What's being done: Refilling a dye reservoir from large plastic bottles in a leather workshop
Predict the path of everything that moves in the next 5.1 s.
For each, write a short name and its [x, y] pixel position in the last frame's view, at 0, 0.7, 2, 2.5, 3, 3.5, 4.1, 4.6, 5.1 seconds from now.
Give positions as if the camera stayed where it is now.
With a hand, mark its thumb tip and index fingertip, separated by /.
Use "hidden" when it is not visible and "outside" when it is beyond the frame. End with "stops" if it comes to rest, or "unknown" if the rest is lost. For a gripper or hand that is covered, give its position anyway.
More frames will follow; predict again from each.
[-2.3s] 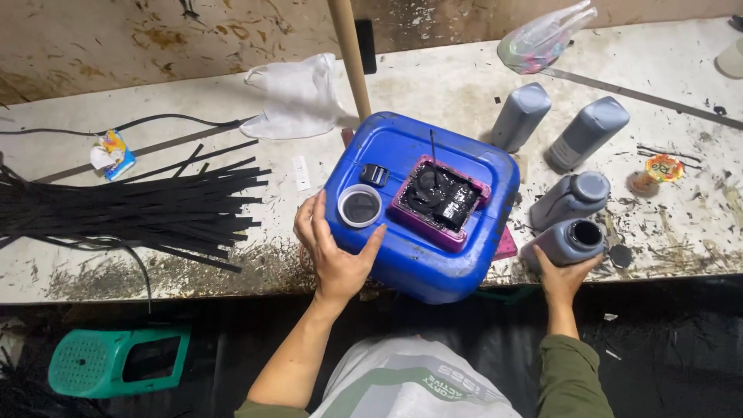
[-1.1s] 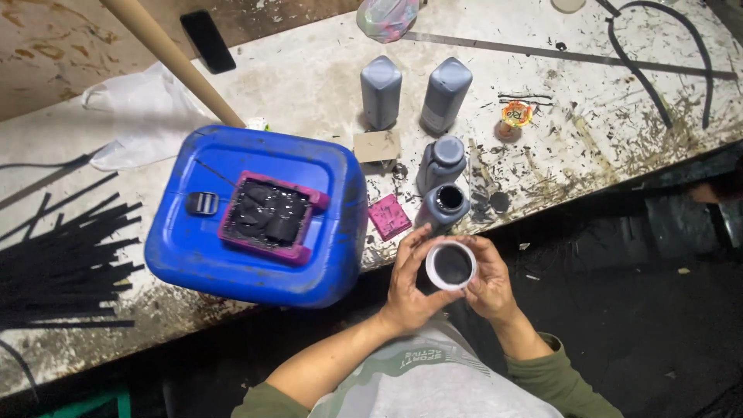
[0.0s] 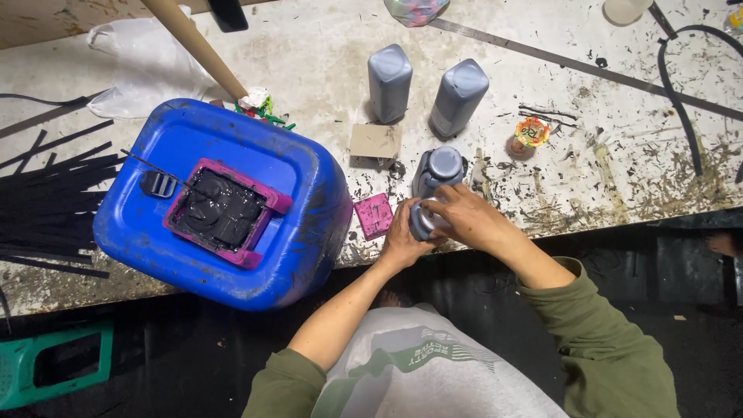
white screw cap: [431, 217] [432, 212] [433, 215] [436, 214] [493, 220] [617, 162] stops
tall grey dye bottle: [425, 224] [428, 222] [426, 221] [429, 222] [472, 228] [581, 177] stops
grey bottle labelled black pigment: [439, 174] [439, 174] [439, 174] [439, 174] [439, 174] [439, 174] [439, 174] [446, 175] [434, 200]
grey dye-stained screw cap: [446, 163] [446, 163] [446, 163] [446, 163] [446, 163] [446, 163] [446, 163] [465, 162] [436, 190]
left hand: [441, 246]/[419, 202] [441, 243]/[420, 201] [438, 242]/[418, 202] [420, 248]/[413, 200] [430, 263]/[434, 216] [426, 266]/[425, 234] [421, 267]/[422, 235] [404, 266]/[402, 235] [438, 216]/[433, 173]
right hand: [434, 232]/[430, 208] [447, 206]/[454, 209] [424, 226]/[443, 203] [423, 250]/[442, 197] [459, 248]/[505, 212] [570, 172]/[627, 170] [448, 208]/[479, 154] [441, 206]/[462, 159] [423, 220]/[437, 174]

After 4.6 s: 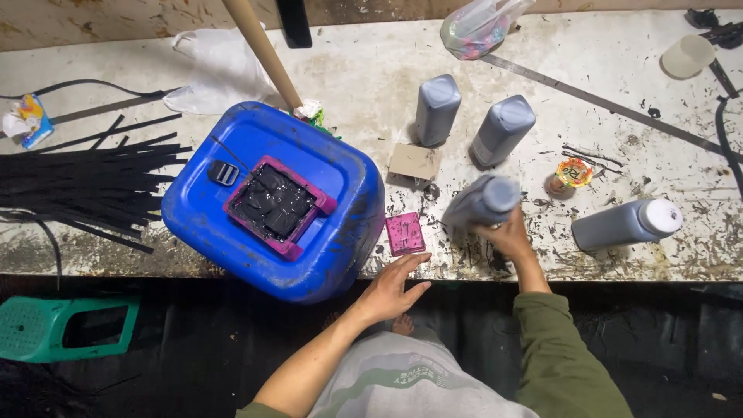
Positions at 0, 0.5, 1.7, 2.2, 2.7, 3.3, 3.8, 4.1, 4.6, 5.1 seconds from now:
grey bottle labelled black pigment: [479, 204] [466, 227] [463, 227] [449, 250] [341, 359] [163, 347] [128, 336] [127, 339] [125, 354] [142, 370]
grey dye-stained screw cap: [500, 194] [469, 215] [462, 216] [450, 242] [340, 350] [157, 331] [45, 338] [51, 339] [43, 351] [19, 366]
left hand: [427, 286]/[430, 255] [468, 242]/[468, 199] [469, 232]/[451, 204] [453, 266]/[449, 223] [360, 371]/[353, 325] [142, 365]/[160, 303] [131, 355]/[138, 278] [124, 352]/[147, 291] [119, 361]/[157, 297] [115, 378]/[159, 303]
right hand: [471, 234]/[498, 191] [452, 245]/[471, 201] [443, 246]/[468, 216] [436, 267]/[459, 236] [316, 305]/[340, 267] [226, 338]/[253, 290] [187, 326]/[220, 286] [179, 337]/[214, 294] [183, 348]/[227, 304] [222, 358]/[266, 312]

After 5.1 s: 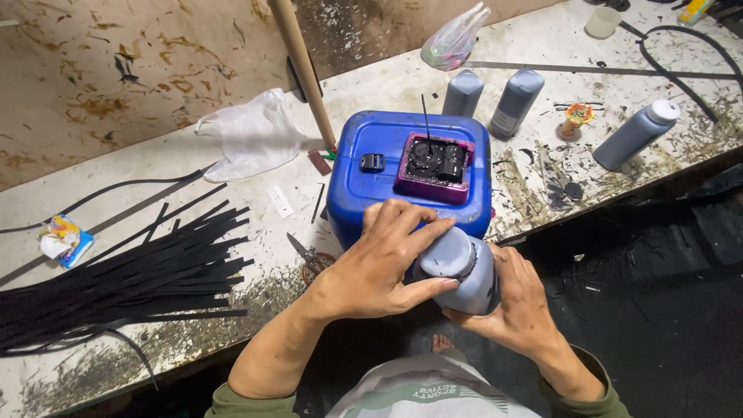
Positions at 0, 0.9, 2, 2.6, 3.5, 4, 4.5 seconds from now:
grey bottle labelled black pigment: [467, 279] [520, 242] [564, 150] [530, 142] [521, 110] [519, 96] [520, 90]
grey dye-stained screw cap: [446, 252] [497, 215] [546, 132] [495, 125] [392, 160] stops
left hand: [456, 288]/[455, 223] [525, 241]/[486, 194] [568, 159]/[545, 109] [516, 156]/[493, 95] [396, 177]/[376, 147] [396, 178]/[381, 150] [394, 178]/[382, 152]
right hand: [447, 312]/[481, 246] [492, 279]/[542, 215] [542, 198]/[561, 132] [513, 194]/[531, 116] [534, 137]/[498, 91] [533, 109]/[481, 97] [541, 110]/[475, 100]

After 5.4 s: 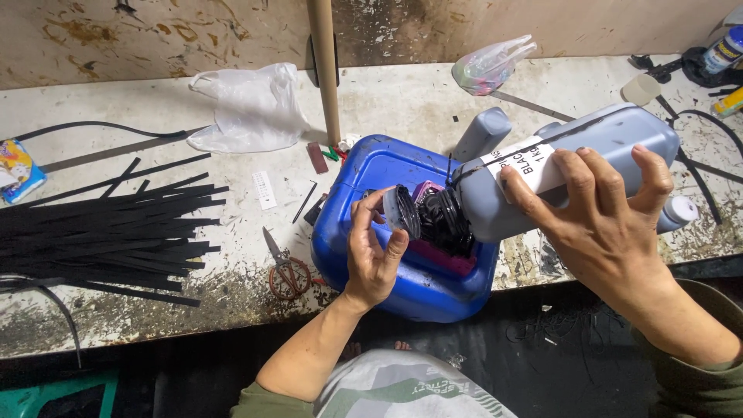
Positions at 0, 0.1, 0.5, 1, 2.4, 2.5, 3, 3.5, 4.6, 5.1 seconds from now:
grey bottle labelled black pigment: [563, 174] [564, 173] [564, 176] [529, 201] [528, 199] [527, 199] [518, 199] [531, 192] [541, 202] [546, 205]
grey dye-stained screw cap: [402, 211] [402, 211] [404, 210] [404, 207] [469, 196] [469, 196] [461, 194] [487, 185] [542, 170] [545, 174]
left hand: [400, 232]/[391, 191] [400, 232]/[391, 190] [403, 231]/[393, 188] [403, 228]/[394, 184] [478, 207]/[457, 185] [478, 204]/[459, 185] [468, 192]/[456, 191] [520, 187]/[453, 195] [572, 194]/[519, 165] [542, 203]/[567, 152]
right hand: [571, 190]/[509, 170] [572, 189]/[509, 171] [572, 187]/[512, 171] [525, 237]/[549, 169] [522, 250]/[546, 166] [526, 249]/[547, 165] [508, 247]/[539, 163] [510, 225]/[560, 162] [536, 254]/[561, 161] [536, 252]/[561, 159]

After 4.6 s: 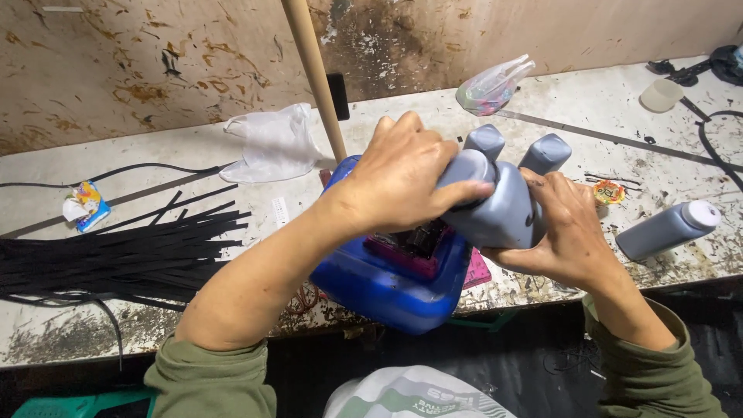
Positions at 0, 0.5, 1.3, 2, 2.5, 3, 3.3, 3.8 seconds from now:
grey bottle labelled black pigment: [499, 209] [501, 211] [512, 217] [515, 219] [530, 222] [534, 221] [519, 232] [519, 236]
grey dye-stained screw cap: [467, 175] [467, 178] [473, 195] [476, 199] [507, 200] [561, 207] [537, 217] [538, 223]
left hand: [487, 195]/[454, 173] [465, 204]/[485, 158] [483, 226]/[454, 186] [495, 239]/[451, 186] [494, 251]/[504, 171] [387, 240]/[382, 223] [370, 233]/[370, 221] [371, 232]/[351, 201]
right hand: [499, 259]/[514, 170] [497, 257]/[511, 167] [508, 267]/[527, 180] [500, 266]/[526, 185] [508, 259]/[546, 188] [515, 238]/[569, 210] [505, 243]/[552, 226] [506, 247]/[563, 231]

